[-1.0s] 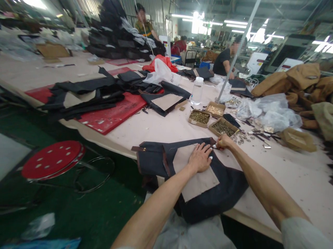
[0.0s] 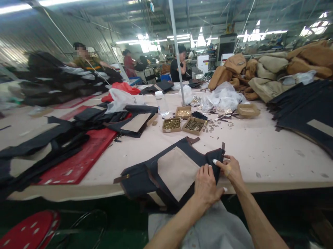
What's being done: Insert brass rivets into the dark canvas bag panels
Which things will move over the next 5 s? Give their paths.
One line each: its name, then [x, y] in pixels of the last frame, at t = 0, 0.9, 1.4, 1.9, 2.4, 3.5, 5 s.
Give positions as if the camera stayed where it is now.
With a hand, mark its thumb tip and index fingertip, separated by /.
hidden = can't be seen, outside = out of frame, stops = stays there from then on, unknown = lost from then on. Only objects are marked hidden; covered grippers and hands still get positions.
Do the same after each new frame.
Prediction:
dark canvas bag panel with beige pocket: [183, 173] [171, 186] [152, 164] [190, 195] [190, 191] [189, 188] [191, 183]
left hand: [224, 188]/[212, 166] [164, 162]/[174, 154] [137, 129]/[140, 120] [174, 158]/[176, 156] [175, 153]/[174, 152] [178, 148]/[178, 144] [176, 151]/[178, 148]
right hand: [215, 160]/[221, 155] [199, 157]/[201, 140] [200, 171]/[198, 173] [212, 183]/[212, 185] [194, 156]/[191, 152] [197, 158]/[191, 152] [188, 148]/[187, 149]

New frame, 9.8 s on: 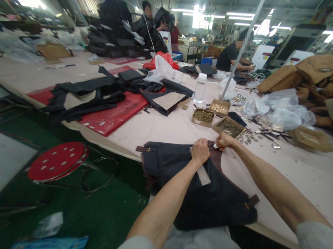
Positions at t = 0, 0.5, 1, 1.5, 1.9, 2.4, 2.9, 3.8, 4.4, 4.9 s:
dark canvas bag panel with beige pocket: [213, 187] [213, 190] [217, 191] [249, 214] [238, 216] [313, 176] [283, 44] hidden hidden hidden
dark canvas bag panel with beige pocket: [159, 161] [159, 161] [159, 161] [159, 161] [159, 161] [174, 161] [174, 160] [182, 193] [200, 210] [194, 190]
left hand: [206, 146]/[208, 145] [206, 146]/[208, 145] [214, 143]/[215, 143] [282, 242]/outside outside [182, 164]/[181, 157] [180, 162]/[180, 155] [153, 203]/[148, 206] [147, 202]/[143, 196] [166, 152]/[166, 146]
right hand: [217, 147]/[216, 145] [220, 145]/[221, 145] [239, 225]/[241, 230] [293, 246]/[268, 227] [270, 212]/[270, 213] outside/[327, 128] [277, 77]/[274, 81] [205, 189]/[211, 177] [240, 219]/[248, 206] [240, 225]/[241, 216]

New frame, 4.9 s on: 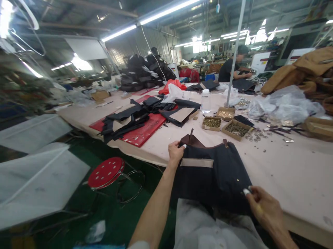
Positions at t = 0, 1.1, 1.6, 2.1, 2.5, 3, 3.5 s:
dark canvas bag panel with beige pocket: [208, 173] [208, 166] [151, 208] [194, 234] [197, 217] outside outside
right hand: [245, 193]/[248, 190] [240, 160]/[241, 160] [199, 179]/[200, 180] outside/[228, 247] [225, 208]/[226, 197] [238, 222]/[238, 205] unknown

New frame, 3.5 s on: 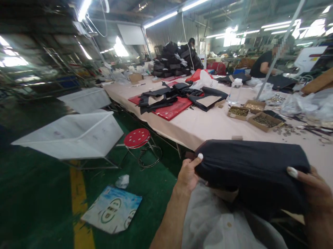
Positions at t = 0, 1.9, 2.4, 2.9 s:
dark canvas bag panel with beige pocket: [250, 172] hidden hidden [246, 141]

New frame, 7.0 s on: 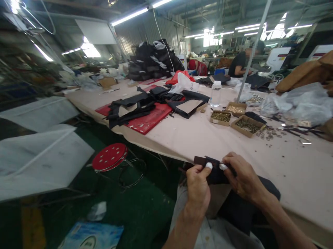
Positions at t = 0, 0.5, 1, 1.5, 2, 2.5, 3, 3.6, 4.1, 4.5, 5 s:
dark canvas bag panel with beige pocket: [237, 194] [245, 188] [247, 186] [243, 192] [240, 198] [238, 183] [239, 179] [243, 177] [240, 175] [236, 183] [226, 190]
small brass rivet: [220, 164] [217, 162] [218, 162] [221, 164] [220, 168] [217, 164] [209, 164] [212, 162] [211, 160] [211, 164] [210, 170]
right hand: [227, 168]/[224, 165] [220, 165]/[221, 167] [222, 165]/[224, 168] [225, 171]/[221, 168] [226, 172]/[223, 171] [238, 152]/[239, 152] [266, 143]/[265, 141] [272, 142]/[269, 140] [269, 140]/[267, 140] unknown

